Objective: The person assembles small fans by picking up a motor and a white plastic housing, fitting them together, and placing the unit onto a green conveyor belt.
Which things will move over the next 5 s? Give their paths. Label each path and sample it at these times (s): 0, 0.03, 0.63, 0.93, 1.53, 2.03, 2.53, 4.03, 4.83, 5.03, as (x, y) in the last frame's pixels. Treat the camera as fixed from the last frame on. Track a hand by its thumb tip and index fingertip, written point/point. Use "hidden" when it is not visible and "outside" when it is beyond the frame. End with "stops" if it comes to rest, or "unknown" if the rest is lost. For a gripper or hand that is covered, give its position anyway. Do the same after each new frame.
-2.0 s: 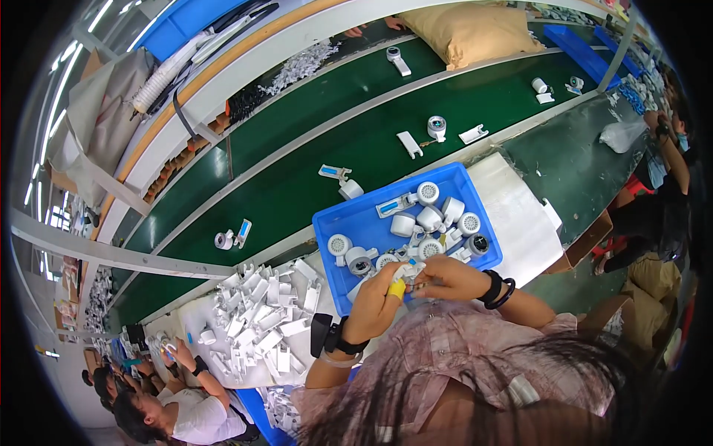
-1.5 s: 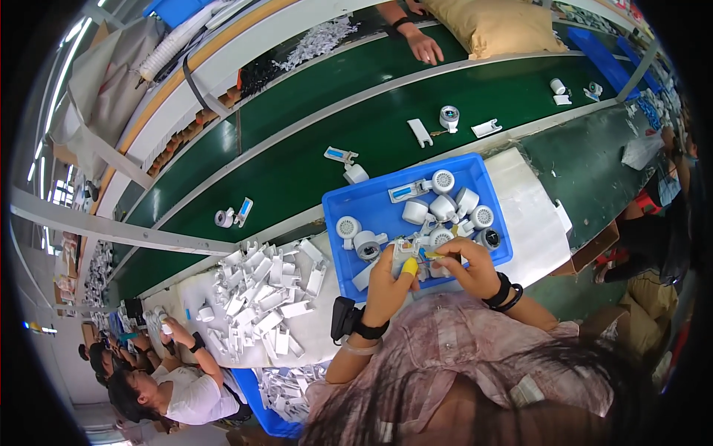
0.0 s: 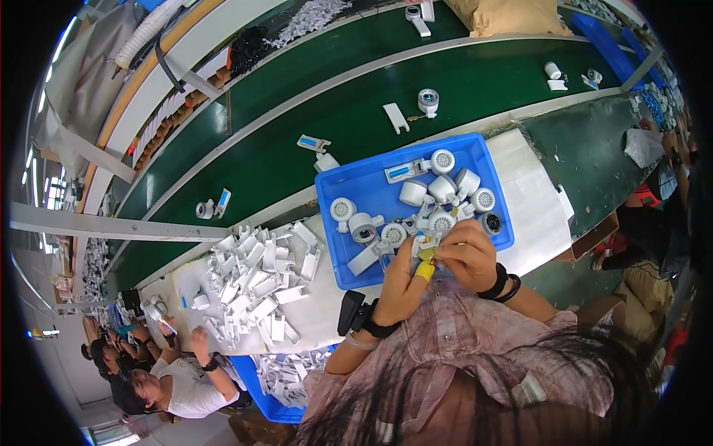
white mini fan with wired handle housing: (427, 250) (427, 250) (430, 248) (427, 252) (425, 245) (429, 240) (427, 241) (432, 113) (384, 130) (384, 130)
white mini fan with wired handle housing: (417, 109) (417, 109) (417, 109) (417, 109) (417, 109) (417, 109) (417, 109) (417, 109) (294, 99) (299, 124)
left hand: (424, 268)/(425, 236) (424, 268)/(425, 237) (424, 259)/(425, 236) (417, 254)/(425, 248) (417, 259)/(414, 244) (416, 258)/(412, 245) (414, 262)/(412, 250) (302, 179)/(289, 161) (312, 130)/(326, 137) (328, 140)/(347, 151)
right hand: (440, 256)/(440, 251) (439, 256)/(440, 251) (439, 258)/(438, 254) (431, 263)/(432, 256) (425, 242)/(423, 225) (431, 241)/(435, 217) (431, 241)/(438, 216) (452, 106)/(450, 108) (422, 159)/(417, 159) (399, 181)/(394, 161)

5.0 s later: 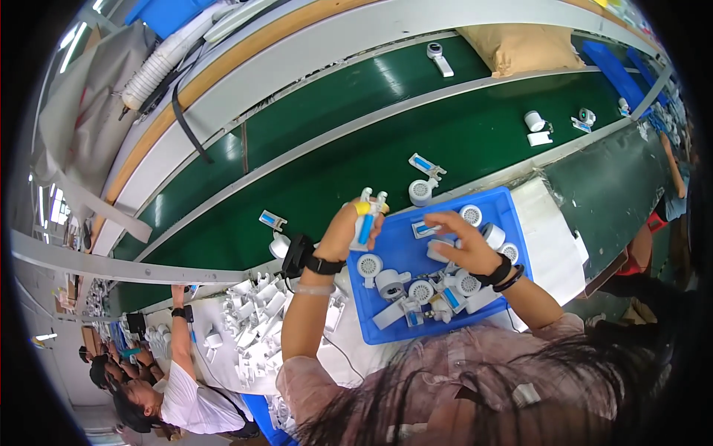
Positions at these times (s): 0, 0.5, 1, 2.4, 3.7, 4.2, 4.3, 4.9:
white mini fan with wired handle housing: (367, 221) (444, 305) (465, 341) (538, 298) (521, 308) (517, 296) stops
left hand: (366, 200)/(383, 210) (441, 295)/(447, 285) (447, 324)/(456, 306) (517, 309)/(514, 286) (507, 310)/(504, 295) (511, 304)/(504, 291) (506, 305)/(500, 293) (504, 309)/(500, 296)
right hand: (436, 244)/(431, 223) (460, 306)/(457, 310) (474, 336)/(474, 333) (531, 301)/(537, 296) (519, 310)/(526, 305) (511, 286)/(507, 277) (511, 285)/(511, 273) (512, 286)/(516, 275)

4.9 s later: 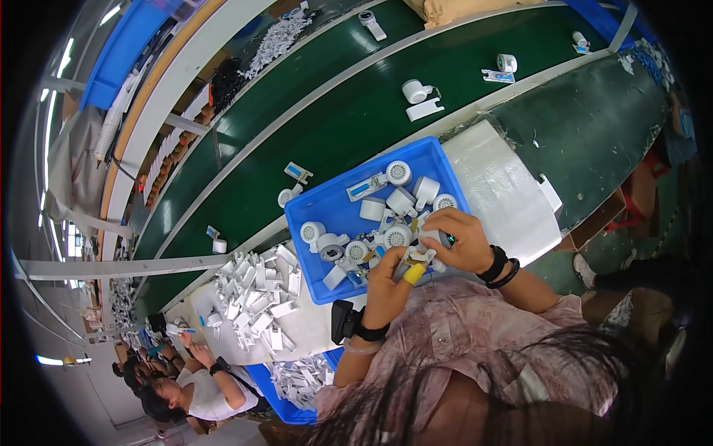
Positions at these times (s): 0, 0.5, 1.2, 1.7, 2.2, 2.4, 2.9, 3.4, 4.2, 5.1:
white mini fan with wired handle housing: (424, 248) (422, 243) (393, 193) (310, 159) (288, 166) stops
white mini fan with wired handle housing: (419, 99) (419, 99) (419, 99) (386, 108) (388, 85) (391, 95) (408, 209) (406, 270) (392, 279) (398, 279)
left hand: (419, 266)/(413, 253) (414, 267)/(412, 254) (384, 201)/(384, 192) (311, 164)/(298, 157) (368, 156)/(352, 130) (408, 163)/(378, 116) (418, 227)/(419, 213) (424, 264)/(426, 241) (417, 267)/(411, 243) (427, 272)/(417, 244)

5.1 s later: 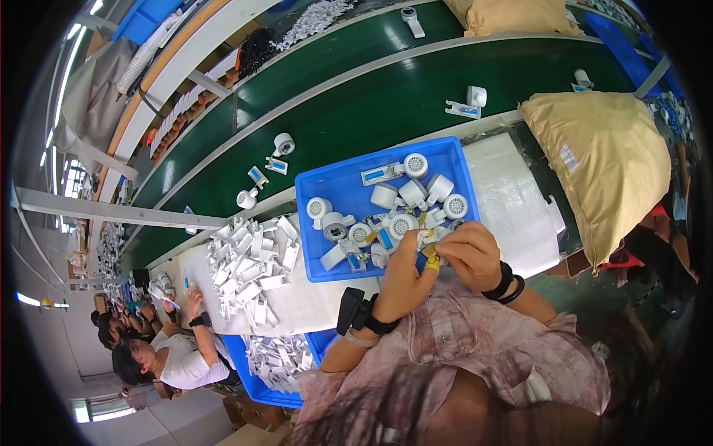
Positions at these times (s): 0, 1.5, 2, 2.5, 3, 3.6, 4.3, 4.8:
white mini fan with wired handle housing: (429, 245) (422, 244) (430, 231) (437, 231) (432, 229) (419, 202) (301, 120) (282, 133)
white mini fan with wired handle housing: (470, 103) (470, 103) (470, 103) (470, 103) (470, 103) (470, 103) (396, 117) (380, 116)
left hand: (432, 262)/(427, 233) (420, 249)/(422, 237) (426, 247)/(421, 231) (420, 253)/(419, 240) (416, 251)/(416, 238) (409, 232)/(409, 220) (309, 146)/(299, 132) (394, 162)/(366, 121)
right hand: (444, 254)/(442, 246) (437, 254)/(437, 246) (438, 230)/(437, 214) (437, 233)/(443, 215) (435, 235)/(439, 216) (429, 212)/(434, 195) (407, 137)/(405, 134) (399, 147)/(392, 141)

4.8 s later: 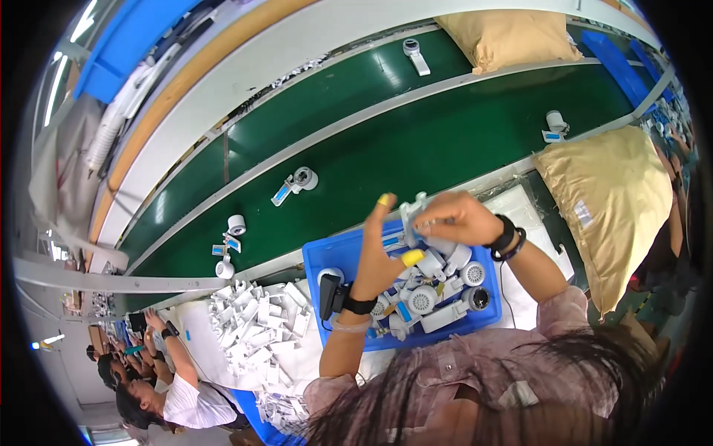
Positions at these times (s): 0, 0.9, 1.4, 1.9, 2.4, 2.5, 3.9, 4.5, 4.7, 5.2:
white mini fan with wired handle housing: (421, 223) (461, 348) (467, 358) (467, 350) (465, 345) (465, 345) (463, 330) (464, 328) (465, 327) (462, 316)
left hand: (418, 243)/(388, 198) (442, 313)/(448, 296) (447, 337)/(451, 309) (451, 337)/(454, 308) (450, 339)/(450, 309) (453, 338)/(450, 309) (450, 335)/(444, 322) (449, 338)/(444, 324) (449, 338)/(446, 323) (447, 327)/(442, 314)
right hand: (426, 232)/(418, 224) (474, 311)/(476, 308) (468, 329)/(468, 329) (467, 330)/(468, 329) (468, 328)/(469, 328) (468, 328)/(468, 328) (461, 318)/(465, 309) (463, 315)/(472, 308) (464, 316)/(472, 308) (465, 308)/(473, 298)

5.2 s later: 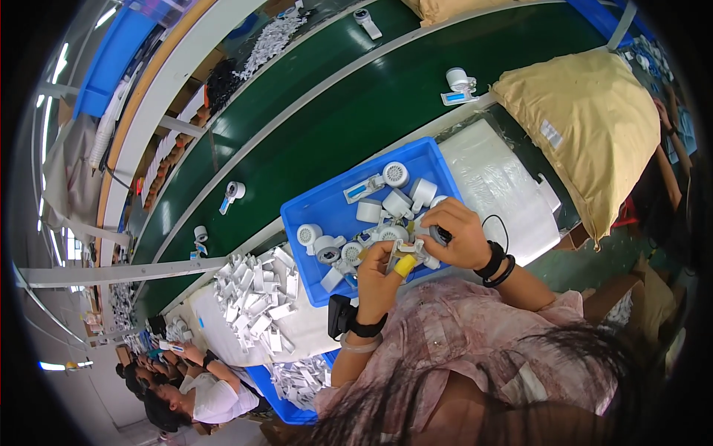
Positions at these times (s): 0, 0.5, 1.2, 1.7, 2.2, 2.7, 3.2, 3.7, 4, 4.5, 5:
white mini fan with wired handle housing: (420, 244) (354, 178) (293, 156) stops
white mini fan with wired handle housing: (458, 87) (458, 87) (426, 87) (416, 191) (420, 281) (427, 300) (415, 296) (406, 299) stops
left hand: (410, 259)/(403, 246) (346, 170)/(342, 165) (341, 161)/(325, 145) (427, 231)/(424, 185) (428, 267)/(418, 242) (421, 272)/(409, 243) (412, 272)/(415, 249) (412, 269)/(419, 255) (414, 278)/(417, 256) (422, 283)/(424, 264) (423, 281)/(424, 260)
right hand: (426, 237)/(430, 225) (460, 140)/(458, 130) (444, 104)/(452, 101) (444, 223)/(443, 217) (443, 269)/(437, 264) (447, 277)/(440, 259) (443, 263)/(443, 258) (439, 259)/(436, 256) (437, 271)/(435, 266) stops

